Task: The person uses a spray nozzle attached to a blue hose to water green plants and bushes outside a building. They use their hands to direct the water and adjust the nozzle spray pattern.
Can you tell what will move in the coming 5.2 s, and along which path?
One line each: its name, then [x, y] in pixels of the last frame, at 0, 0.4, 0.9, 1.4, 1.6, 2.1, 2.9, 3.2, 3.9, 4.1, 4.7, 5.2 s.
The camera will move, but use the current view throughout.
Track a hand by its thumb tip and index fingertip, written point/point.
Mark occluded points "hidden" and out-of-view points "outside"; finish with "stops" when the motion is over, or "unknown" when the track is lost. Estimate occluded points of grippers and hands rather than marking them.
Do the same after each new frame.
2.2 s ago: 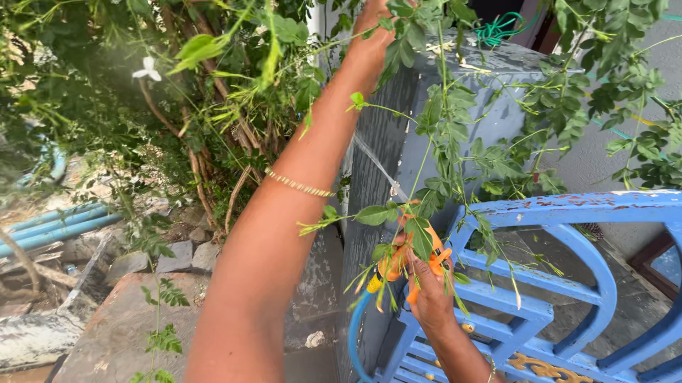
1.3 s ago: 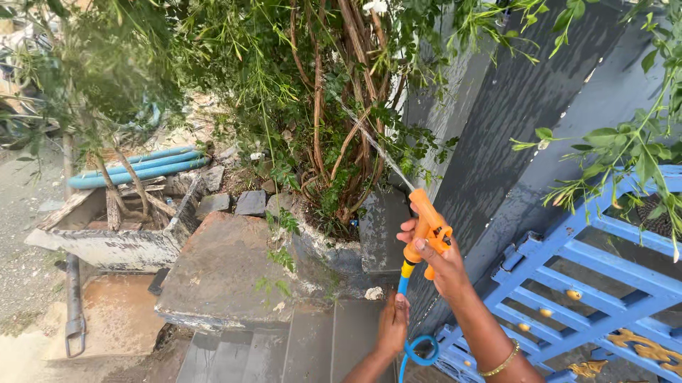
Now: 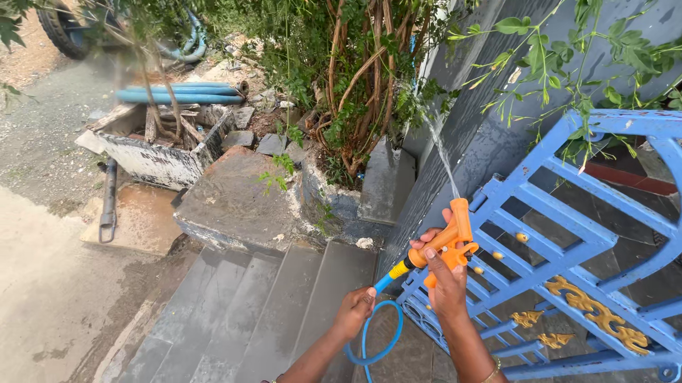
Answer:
orange spray nozzle: [447, 240] [399, 235] [330, 195] [175, 207] [162, 271] outside outside outside outside outside outside outside
blue garden hose: [373, 324] [349, 318] [282, 316] [242, 298] [235, 298] [185, 368] outside outside outside outside outside outside
left hand: [372, 291]/[369, 310] [346, 299]/[347, 321] [293, 257]/[300, 272] [233, 266]/[235, 268] [215, 274]/[215, 276] outside outside outside outside outside outside outside
right hand: [428, 250]/[448, 214] [382, 241]/[398, 212] [315, 207]/[329, 174] [181, 220]/[157, 206] [156, 277]/[130, 284] outside outside outside outside outside outside outside

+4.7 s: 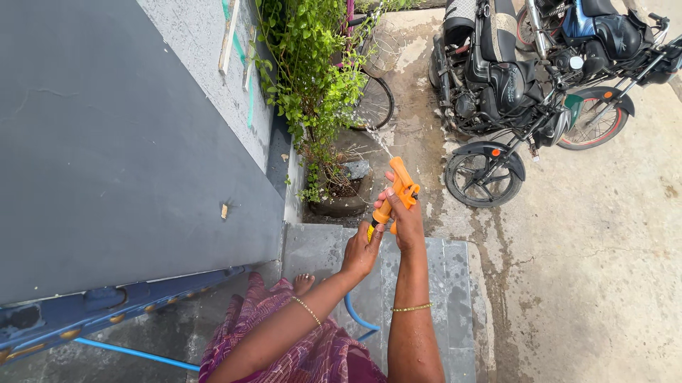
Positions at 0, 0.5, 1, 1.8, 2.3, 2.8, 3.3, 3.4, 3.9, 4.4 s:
orange spray nozzle: [396, 191] [383, 201] [389, 232] [415, 269] [421, 277] [430, 283] [429, 284] [429, 284] [413, 275] [392, 262]
blue garden hose: [354, 314] [335, 325] [323, 351] outside outside outside outside outside outside [328, 382]
left hand: [382, 226]/[371, 233] [366, 236]/[363, 258] [365, 267]/[360, 287] [392, 303]/[384, 328] [399, 307]/[390, 334] [405, 313]/[392, 338] [405, 313]/[391, 338] [404, 313]/[391, 337] [391, 305]/[379, 330] [371, 293]/[362, 318]
right hand: [388, 192]/[389, 175] [373, 199]/[376, 188] [377, 232]/[385, 215] [406, 263]/[407, 254] [412, 271]/[413, 261] [422, 278]/[422, 268] [421, 279]/[423, 269] [421, 279]/[422, 268] [406, 270]/[407, 259] [384, 259]/[386, 247]

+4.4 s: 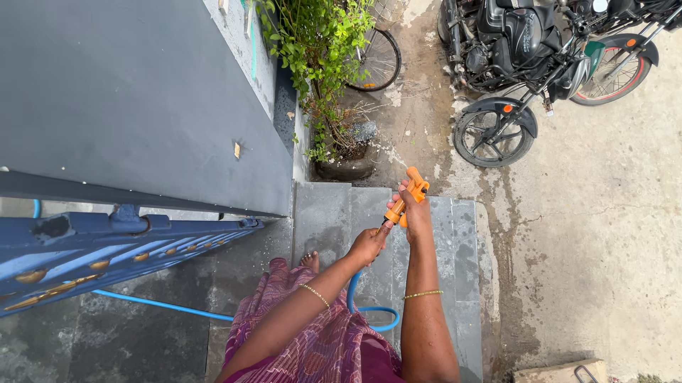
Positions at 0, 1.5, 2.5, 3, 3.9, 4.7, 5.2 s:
orange spray nozzle: [409, 194] [417, 86] [459, 85] [448, 118] [410, 167] [410, 169] [422, 177]
blue garden hose: [351, 302] [354, 213] [377, 216] [375, 234] [373, 259] [377, 252] [380, 258]
left hand: [389, 222]/[381, 247] [392, 125]/[380, 136] [432, 125]/[412, 141] [424, 154]/[404, 172] [388, 194]/[372, 212] [390, 193]/[378, 210] [401, 199]/[389, 214]
right hand: [402, 190]/[403, 182] [413, 85]/[414, 57] [459, 81]/[461, 59] [446, 115]/[445, 98] [405, 162]/[405, 153] [406, 163]/[404, 156] [419, 171]/[417, 164]

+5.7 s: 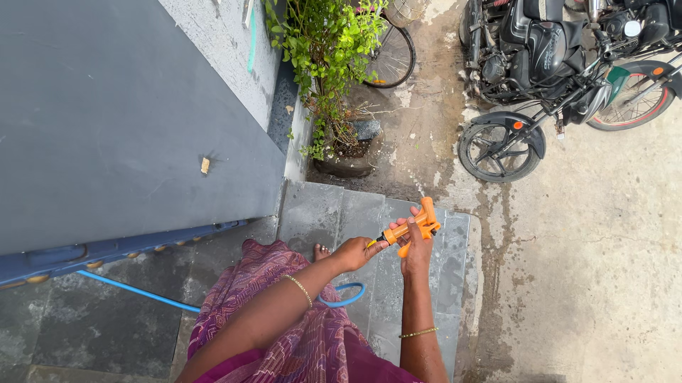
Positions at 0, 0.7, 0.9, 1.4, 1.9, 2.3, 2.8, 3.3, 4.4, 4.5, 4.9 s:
orange spray nozzle: [416, 223] [406, 214] [399, 208] [384, 190] [386, 157] [404, 133] [412, 157] [412, 164] [374, 140] [372, 130] [369, 113]
blue garden hose: [345, 301] [342, 297] [337, 289] [323, 255] [313, 220] [314, 209] [324, 253] [306, 273] [304, 231] [301, 227] [292, 216]
left hand: [386, 245]/[367, 256] [380, 240]/[367, 249] [373, 234]/[361, 241] [358, 213]/[349, 212] [356, 177]/[348, 171] [368, 153]/[350, 148] [378, 185]/[361, 187] [373, 193]/[357, 193] [280, 286]/[266, 283] [275, 291]/[264, 288] [274, 286]/[269, 284]
right hand: [411, 221]/[413, 209] [401, 212]/[402, 202] [393, 205]/[396, 195] [371, 191]/[380, 174] [372, 160]/[385, 137] [393, 134]/[406, 110] [410, 158]/[415, 135] [409, 170]/[412, 142] [383, 130]/[370, 123] [382, 119]/[369, 113] [377, 101]/[365, 96]

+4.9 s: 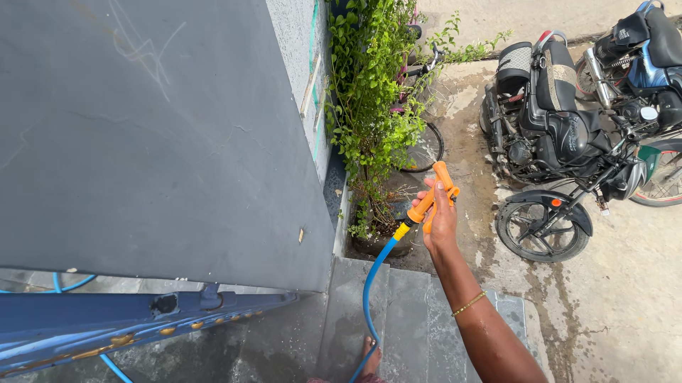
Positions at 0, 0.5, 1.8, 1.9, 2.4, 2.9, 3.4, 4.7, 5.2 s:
orange spray nozzle: [434, 195] [455, 210] [440, 247] [439, 251] [451, 287] [466, 301] [458, 293] [418, 223] [413, 202]
blue garden hose: [367, 292] [380, 308] [372, 354] [373, 353] [386, 362] [392, 368] [391, 363] [349, 339] [360, 325]
left hand: [338, 371]/[331, 368] [381, 282]/[371, 265] [377, 314]/[370, 336] [375, 315]/[369, 338] [381, 330]/[371, 352] [392, 339]/[388, 356] [385, 334]/[374, 354] [359, 288]/[354, 308] [363, 274]/[362, 294]
right hand: [442, 185]/[428, 181] [467, 204]/[449, 195] [436, 237]/[435, 236] [436, 241]/[434, 241] [452, 276]/[449, 273] [467, 290]/[462, 287] [459, 284]/[453, 281] [415, 217]/[414, 208] [409, 197]/[406, 190]

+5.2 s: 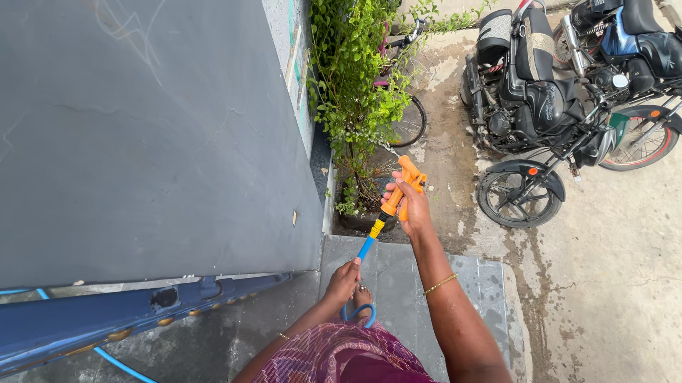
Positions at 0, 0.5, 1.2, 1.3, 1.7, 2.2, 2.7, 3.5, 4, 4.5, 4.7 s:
orange spray nozzle: [403, 186] [429, 151] [483, 87] [491, 74] [510, 38] [508, 31] [485, 48] [507, 83] [525, 75] [494, 106] [510, 100]
blue garden hose: [357, 310] [349, 282] [364, 237] [365, 230] [370, 207] [377, 208] [373, 210] [381, 227] [387, 219] [386, 240] [385, 229]
left hand: [356, 259]/[357, 279] [364, 221]/[362, 240] [377, 171]/[373, 189] [378, 163]/[372, 181] [379, 132]/[374, 153] [381, 123]/[378, 145] [377, 131]/[375, 153] [399, 156]/[394, 175] [407, 145]/[401, 165] [404, 173]/[399, 193] [409, 161]/[404, 180]
right hand: [400, 181]/[396, 173] [428, 147]/[423, 135] [491, 88]/[479, 63] [498, 76]/[485, 51] [517, 43]/[508, 12] [514, 33]/[504, 6] [489, 46]/[483, 22] [515, 82]/[505, 64] [534, 73]/[526, 54] [499, 101]/[492, 88] [516, 95]/[509, 83]

